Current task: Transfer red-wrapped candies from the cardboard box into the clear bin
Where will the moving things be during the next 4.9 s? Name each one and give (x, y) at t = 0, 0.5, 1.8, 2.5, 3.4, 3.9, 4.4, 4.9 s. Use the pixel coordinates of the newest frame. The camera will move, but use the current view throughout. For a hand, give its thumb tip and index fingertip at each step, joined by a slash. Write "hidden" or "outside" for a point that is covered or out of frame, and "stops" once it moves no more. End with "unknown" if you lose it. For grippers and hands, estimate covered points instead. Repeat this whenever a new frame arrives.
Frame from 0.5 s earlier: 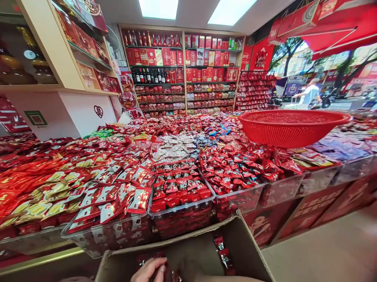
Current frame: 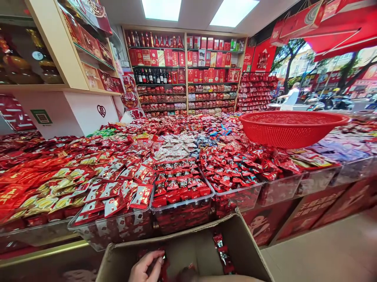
red-wrapped candy: hidden hidden (203, 182) (193, 186) hidden hidden hidden hidden
red-wrapped candy: hidden hidden hidden hidden hidden hidden (186, 255) (183, 248)

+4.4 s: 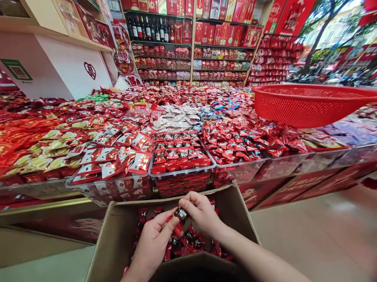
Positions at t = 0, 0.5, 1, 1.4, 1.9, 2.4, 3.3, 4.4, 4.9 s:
red-wrapped candy: (181, 215) (179, 209) (206, 148) (203, 152) (198, 155) (197, 153) (202, 153) hidden hidden
left hand: (179, 215)/(182, 205) (176, 215)/(177, 203) (182, 172)/(189, 163) (193, 159)/(196, 160) (193, 157)/(194, 161) (191, 155)/(191, 160) (200, 161)/(208, 153) unknown
right hand: (180, 200)/(185, 209) (182, 207)/(182, 207) (215, 151)/(208, 150) (207, 154)/(201, 155) (207, 155)/(203, 158) (206, 154)/(201, 156) (207, 160)/(206, 160) unknown

